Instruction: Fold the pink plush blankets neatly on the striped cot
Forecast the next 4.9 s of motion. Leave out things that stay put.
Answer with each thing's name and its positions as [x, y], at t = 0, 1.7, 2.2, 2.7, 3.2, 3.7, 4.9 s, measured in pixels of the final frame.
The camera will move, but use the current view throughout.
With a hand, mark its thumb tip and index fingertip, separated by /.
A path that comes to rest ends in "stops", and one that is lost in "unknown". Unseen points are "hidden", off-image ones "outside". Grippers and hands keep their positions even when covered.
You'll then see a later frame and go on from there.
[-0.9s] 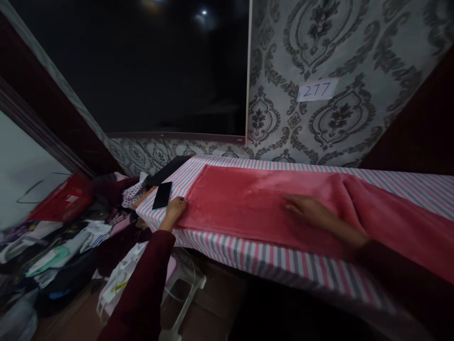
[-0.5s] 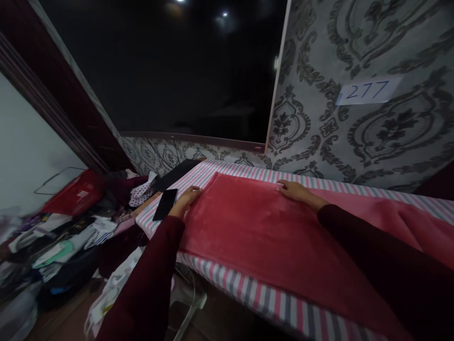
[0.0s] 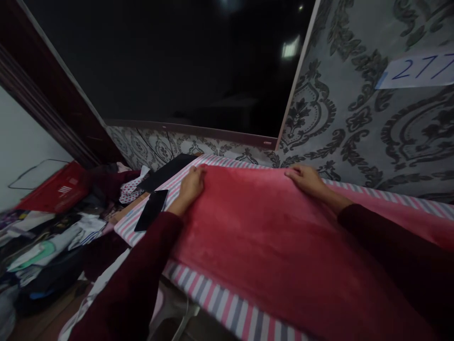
pink plush blanket: [284, 246] [354, 233] [371, 241] [449, 277] outside [452, 303] [396, 274]
left hand: [202, 176]/[205, 171] [311, 232]/[297, 211] unknown

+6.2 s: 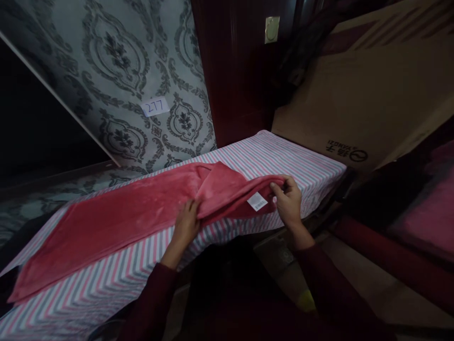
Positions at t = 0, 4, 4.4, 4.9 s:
pink plush blanket: [152, 207] [186, 187] [210, 189] [240, 181]
left hand: [196, 218]/[202, 203] [196, 215]/[199, 220] [220, 158]/[221, 160] [253, 140]/[250, 141]
right hand: [271, 183]/[274, 180] [301, 154]/[302, 155] stops

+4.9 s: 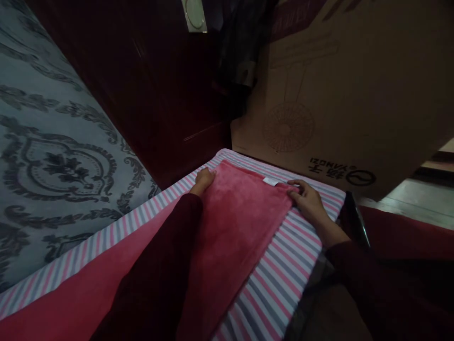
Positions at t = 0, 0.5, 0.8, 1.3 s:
pink plush blanket: [206, 251] [225, 226] [227, 231] [229, 228]
left hand: [213, 172]/[209, 173] [223, 152]/[224, 154] [226, 163]/[224, 164] [230, 163]/[234, 163]
right hand: [287, 192]/[286, 184] [300, 186]/[293, 179] [297, 190]/[293, 181] [295, 187]/[289, 180]

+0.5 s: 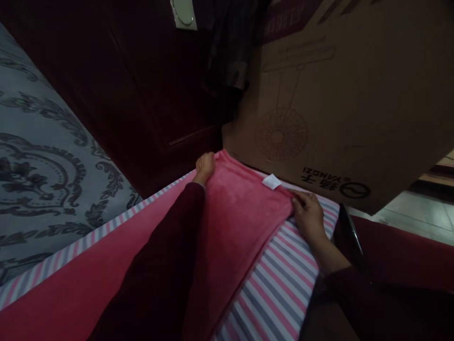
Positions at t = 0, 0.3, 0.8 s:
left hand: [213, 158]/[215, 160] [216, 169]/[214, 170] [220, 169]/[225, 169]

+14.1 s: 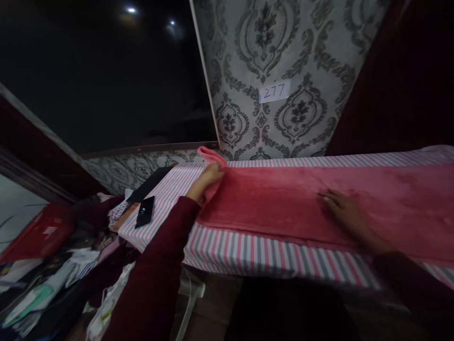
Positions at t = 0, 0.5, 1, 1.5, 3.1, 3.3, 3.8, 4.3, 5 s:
pink plush blanket: [323, 201] [339, 202] [348, 205] [348, 203] [373, 207] [374, 208] [379, 211] stops
left hand: [221, 175]/[222, 175] [251, 219]/[262, 202] [249, 221]/[257, 208] [263, 224]/[272, 213] [239, 213]/[238, 203] [236, 213]/[239, 204] [234, 215]/[239, 211] [240, 218]/[239, 209] [230, 217]/[235, 215]
right hand: [323, 197]/[315, 196] [286, 193]/[281, 190] [252, 182]/[252, 173] [263, 184]/[260, 173] [281, 208]/[280, 190] [292, 214]/[286, 202] [288, 227]/[278, 209] [286, 211]/[275, 197] [289, 223]/[280, 221]

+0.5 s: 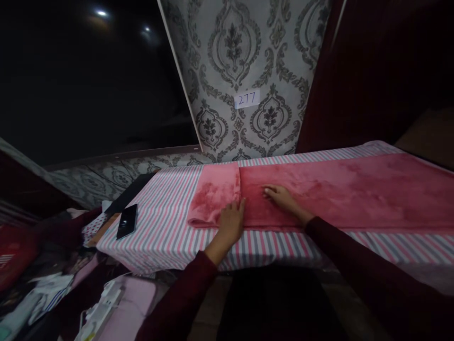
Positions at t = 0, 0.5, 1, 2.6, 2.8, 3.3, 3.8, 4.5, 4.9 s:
pink plush blanket: [305, 192] [312, 194] [312, 193] [330, 194] stops
left hand: [235, 216]/[243, 199] [232, 218]/[239, 205] [245, 219]/[252, 208] [223, 212]/[223, 203] [220, 212]/[223, 204] [218, 214]/[224, 210] [224, 216]/[223, 209] [215, 217]/[219, 214] [213, 220]/[218, 216]
right hand: [264, 189]/[259, 188] [234, 182]/[234, 173] [245, 183]/[241, 173] [261, 204]/[259, 187] [269, 207]/[265, 198] [267, 220]/[258, 204] [263, 205]/[254, 193] [267, 216]/[260, 215] [265, 219]/[260, 218]

